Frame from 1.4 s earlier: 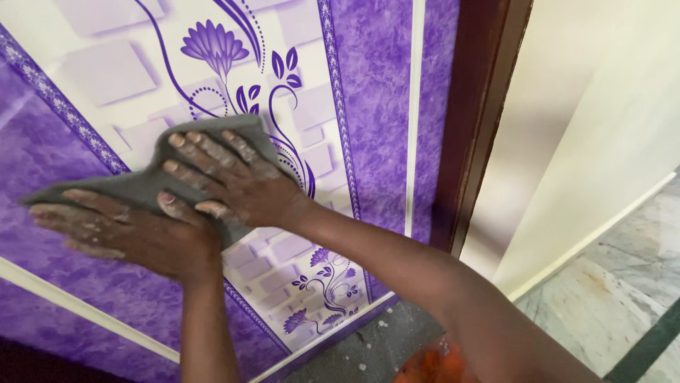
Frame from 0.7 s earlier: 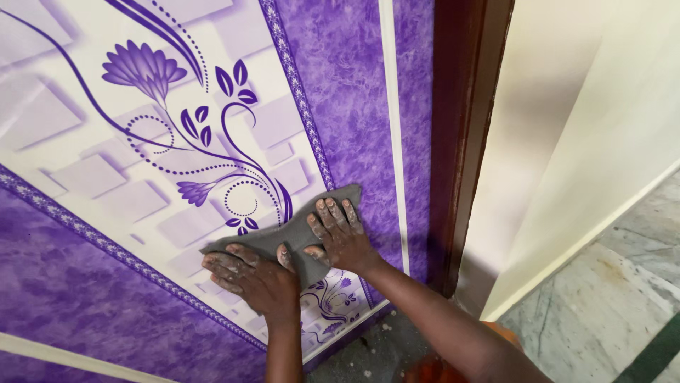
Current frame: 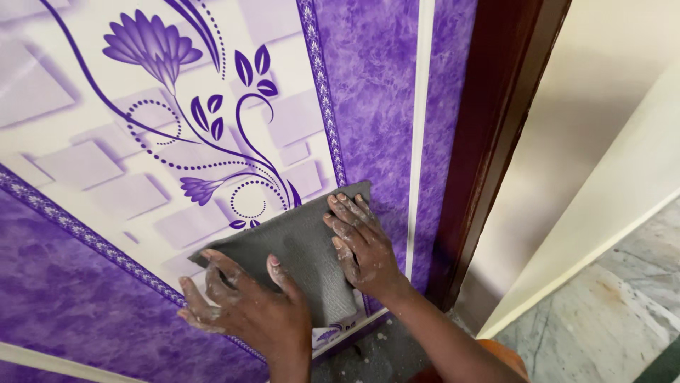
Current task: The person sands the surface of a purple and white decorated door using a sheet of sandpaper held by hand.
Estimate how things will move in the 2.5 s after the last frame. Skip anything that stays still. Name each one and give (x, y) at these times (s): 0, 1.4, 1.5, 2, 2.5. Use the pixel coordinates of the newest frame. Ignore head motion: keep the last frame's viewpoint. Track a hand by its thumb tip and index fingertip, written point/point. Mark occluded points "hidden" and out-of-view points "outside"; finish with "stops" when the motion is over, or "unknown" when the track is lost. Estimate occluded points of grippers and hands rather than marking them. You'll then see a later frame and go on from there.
grey sandpaper sheet: (297, 253) (323, 232) (339, 230) (270, 253) (236, 288)
left hand: (272, 259)/(206, 253) (333, 252)/(272, 234) (347, 253)/(288, 235) (270, 266)/(184, 276) (215, 294)/(124, 309)
right hand: (336, 238)/(326, 216) (353, 223)/(350, 184) (366, 213)/(360, 181) (316, 245)/(309, 213) (284, 283)/(277, 246)

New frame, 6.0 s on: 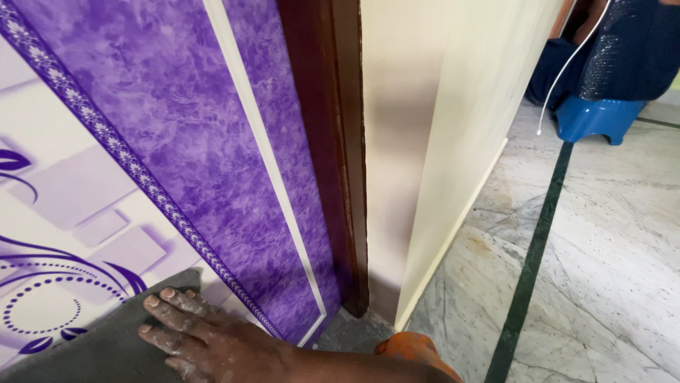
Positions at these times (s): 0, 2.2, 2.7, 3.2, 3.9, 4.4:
grey sandpaper sheet: (90, 356) (154, 288) (133, 323) (189, 289) (138, 316) outside
right hand: (173, 373)/(149, 331) (197, 309)/(188, 271) (193, 330)/(179, 286) (241, 252)/(239, 207) (164, 305)/(198, 230) outside

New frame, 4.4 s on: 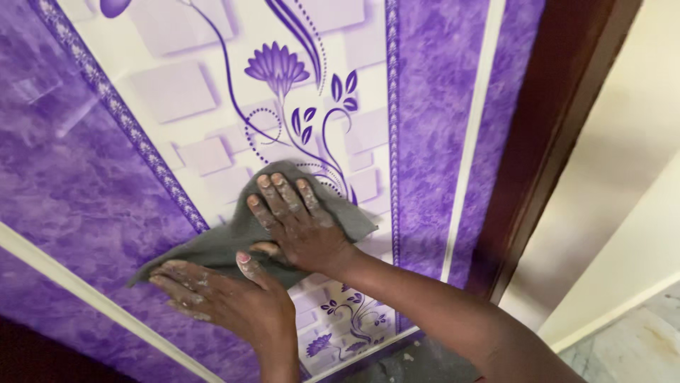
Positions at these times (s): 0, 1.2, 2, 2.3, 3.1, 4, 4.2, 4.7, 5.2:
grey sandpaper sheet: (251, 234) (416, 114) (46, 234) (131, 265) (299, 131) (364, 223) (370, 228) (366, 231) (363, 234)
left hand: (236, 247)/(161, 263) (409, 120)/(387, 78) (49, 229)/outside (130, 252)/(28, 283) (302, 128)/(236, 110) (365, 225)/(329, 214) (369, 230)/(337, 219) (366, 234)/(329, 224) (363, 237)/(315, 227)
right hand: (253, 244)/(256, 189) (410, 128)/(457, 97) (74, 236)/(75, 174) (147, 262)/(136, 213) (313, 140)/(352, 91) (375, 226)/(399, 198) (378, 230)/(402, 204) (375, 236)/(400, 208) (366, 241)/(398, 205)

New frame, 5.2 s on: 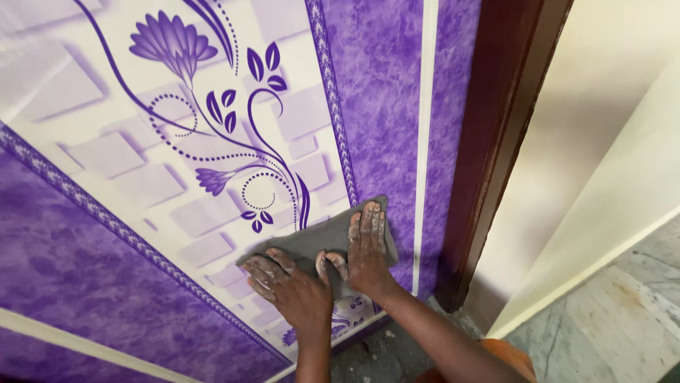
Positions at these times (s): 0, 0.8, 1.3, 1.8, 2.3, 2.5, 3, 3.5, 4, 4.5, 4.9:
grey sandpaper sheet: (323, 249) (325, 241) (325, 240) (332, 214) (395, 92) (398, 72) (398, 156) (362, 197) (44, 208) outside (42, 293)
left hand: (323, 252)/(267, 248) (324, 251)/(274, 245) (321, 252)/(270, 246) (329, 221)/(272, 214) (397, 96)/(351, 56) (406, 75)/(362, 30) (398, 156)/(374, 123) (363, 201)/(347, 165) (57, 215)/outside outside (63, 278)/outside
right hand: (329, 254)/(359, 212) (333, 251)/(363, 214) (332, 251)/(362, 213) (341, 225)/(373, 182) (404, 94)/(444, 39) (406, 77)/(442, 21) (406, 158)/(430, 118) (364, 204)/(383, 163) (81, 212)/(62, 142) outside (77, 305)/(25, 259)

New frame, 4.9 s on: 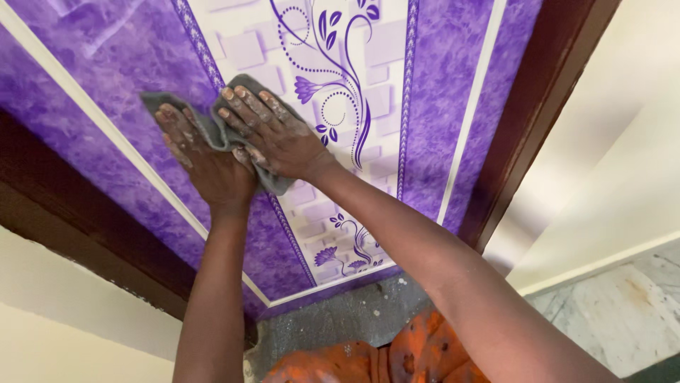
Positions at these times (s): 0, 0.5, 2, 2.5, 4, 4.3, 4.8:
grey sandpaper sheet: (225, 134) (401, 70) (506, 96) (485, 147) (423, 141) (399, 145) (327, 165)
left hand: (236, 129)/(180, 108) (400, 76)/(366, 35) (503, 102)/(512, 61) (484, 152)/(491, 118) (418, 167)/(373, 144) (399, 161)/(351, 135) (323, 148)/(271, 134)
right hand: (241, 149)/(224, 107) (403, 79)/(418, 27) (499, 109)/(534, 90) (475, 158)/(500, 144) (490, 129)/(474, 105) (428, 140)/(449, 108) (353, 188)/(368, 148)

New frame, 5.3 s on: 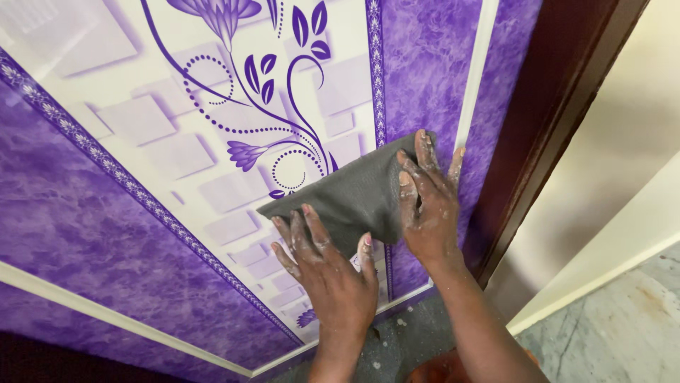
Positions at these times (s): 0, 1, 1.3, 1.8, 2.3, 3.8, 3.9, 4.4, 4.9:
grey sandpaper sheet: (353, 202) (279, 216) (359, 196) (342, 196) (308, 205) (232, 257) (250, 234) (303, 195) (275, 69)
left hand: (364, 236)/(299, 210) (275, 229)/(200, 224) (372, 239)/(314, 206) (356, 234)/(286, 208) (314, 227)/(247, 204) (215, 232)/(142, 220) (236, 232)/(166, 218) (314, 200)/(241, 190) (284, 94)/(190, 79)
right hand: (404, 180)/(399, 156) (316, 229)/(331, 178) (398, 176)/(402, 145) (369, 193)/(397, 151) (345, 211)/(368, 165) (290, 260)/(301, 212) (306, 239)/(320, 195) (336, 192)/(367, 144) (301, 78)/outside

